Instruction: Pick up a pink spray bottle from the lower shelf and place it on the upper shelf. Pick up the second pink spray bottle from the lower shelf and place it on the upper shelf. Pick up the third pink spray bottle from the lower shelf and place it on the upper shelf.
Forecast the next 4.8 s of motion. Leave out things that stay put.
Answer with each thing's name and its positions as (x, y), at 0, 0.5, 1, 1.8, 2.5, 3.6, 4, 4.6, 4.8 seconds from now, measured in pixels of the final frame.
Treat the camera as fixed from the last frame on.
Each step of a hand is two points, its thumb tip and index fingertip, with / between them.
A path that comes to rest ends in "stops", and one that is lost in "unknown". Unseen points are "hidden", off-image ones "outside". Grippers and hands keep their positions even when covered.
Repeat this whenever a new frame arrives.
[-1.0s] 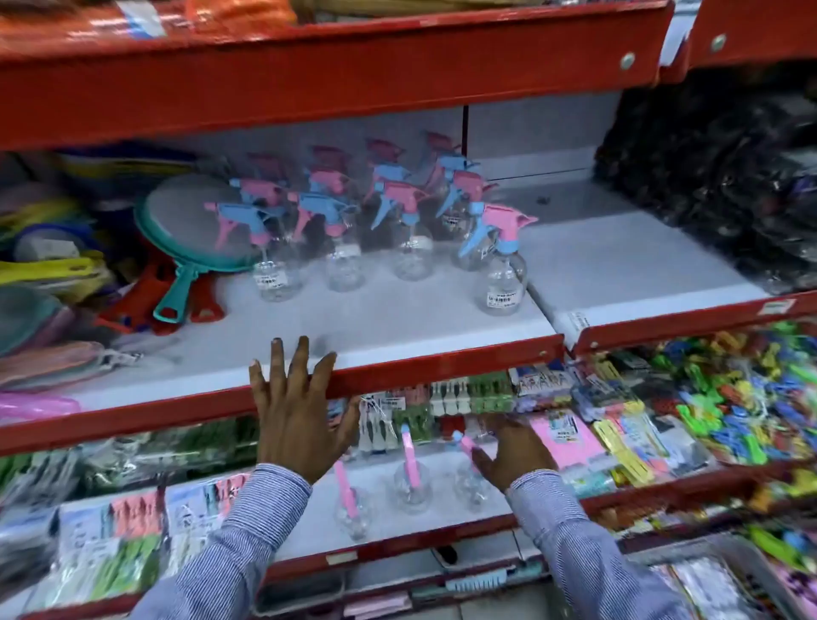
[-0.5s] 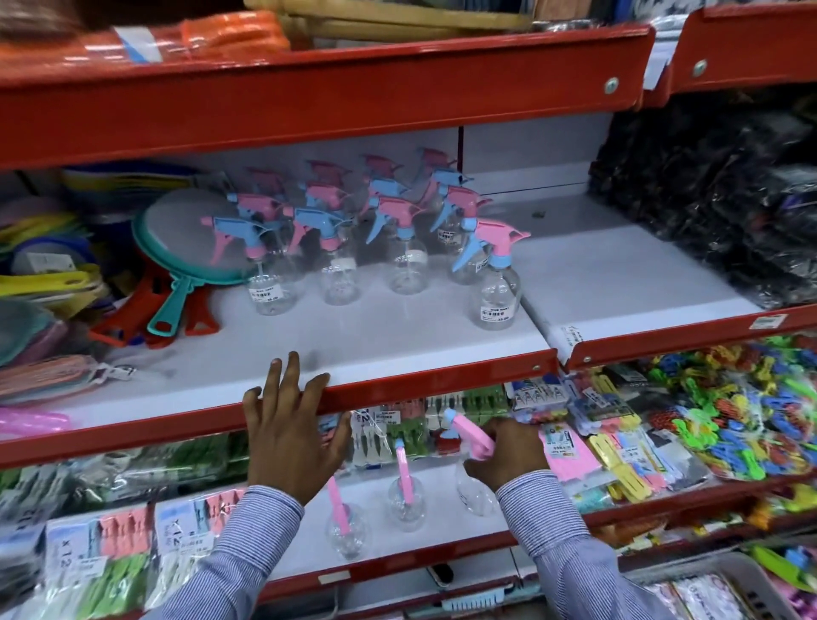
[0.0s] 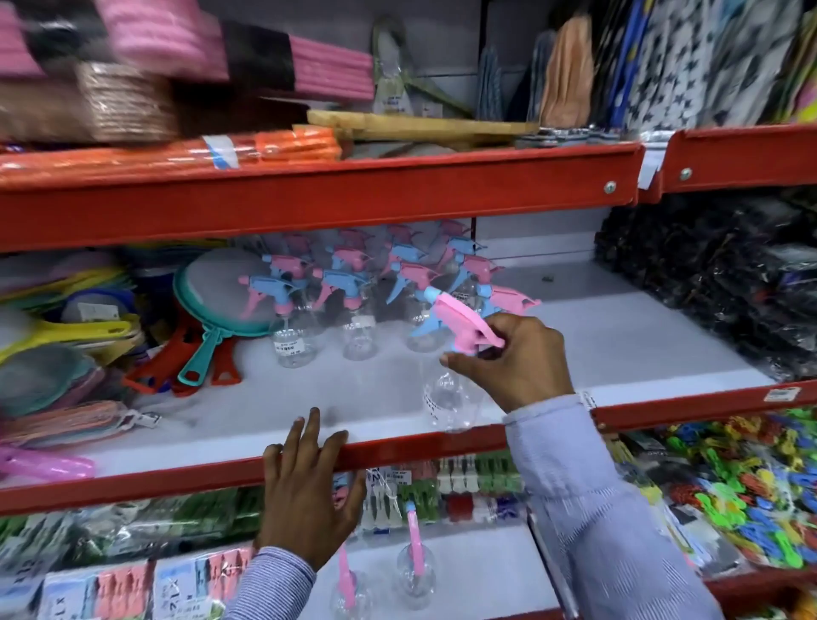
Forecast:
clear spray bottle with pink head: (453, 364) (432, 350) stops
clear spray bottle with pink head: (416, 560) (416, 560) (416, 560) (411, 547) (337, 376) (346, 360) stops
clear spray bottle with pink head: (349, 588) (349, 588) (349, 588) (349, 588) (349, 588) (349, 588) (349, 588) (343, 584) (330, 579)
left hand: (360, 482)/(343, 445) (362, 482)/(346, 441) (360, 482)/(345, 441) (299, 488)/(284, 444) (298, 493)/(286, 447) (295, 498)/(286, 445) (291, 492)/(277, 433) (223, 508)/(211, 455) (218, 511)/(208, 458)
right hand: (445, 358)/(466, 347) (423, 341)/(452, 304) (427, 342)/(471, 290) (397, 560)/(415, 540) (338, 374)/(358, 370) (341, 347)/(384, 293) (339, 361)/(388, 299) (322, 600)/(347, 565) (326, 583)/(333, 554)

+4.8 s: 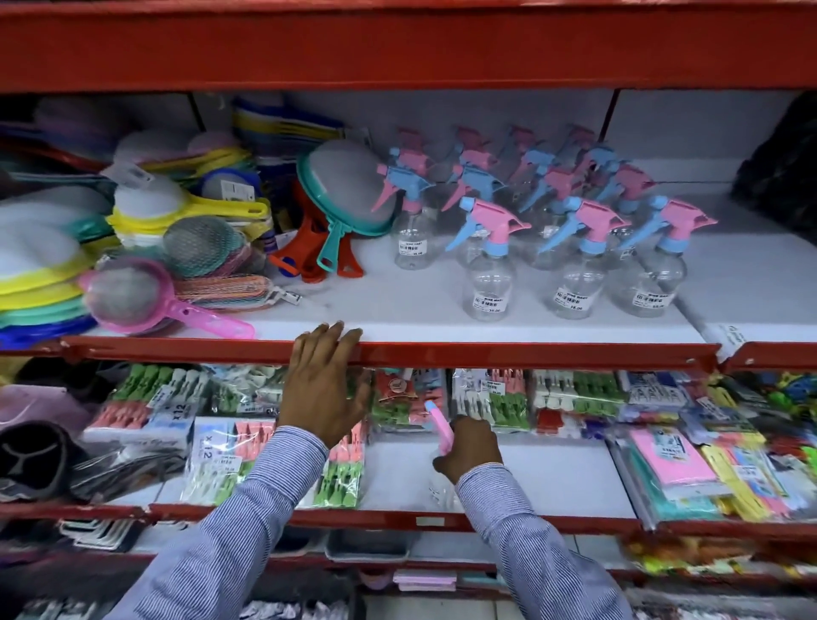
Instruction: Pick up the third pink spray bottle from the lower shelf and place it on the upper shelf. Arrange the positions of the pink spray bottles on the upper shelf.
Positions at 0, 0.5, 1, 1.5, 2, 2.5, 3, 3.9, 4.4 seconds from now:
clear spray bottle with pink head: (443, 458) (404, 278) (402, 263) (402, 262) (407, 263) stops
left hand: (365, 383)/(354, 337) (348, 378)/(342, 340) (346, 378)/(343, 342) (357, 349)/(346, 321) (408, 308)/(392, 270) (414, 306)/(389, 269) (483, 304)/(462, 272) (573, 313)/(556, 271) (575, 314)/(557, 264)
right hand: (443, 460)/(447, 439) (398, 278)/(421, 269) (396, 252)/(421, 210) (402, 262)/(429, 208) (420, 304)/(425, 287) (427, 300)/(432, 283) (517, 310)/(529, 283) (617, 314)/(620, 288) (602, 305)/(602, 276)

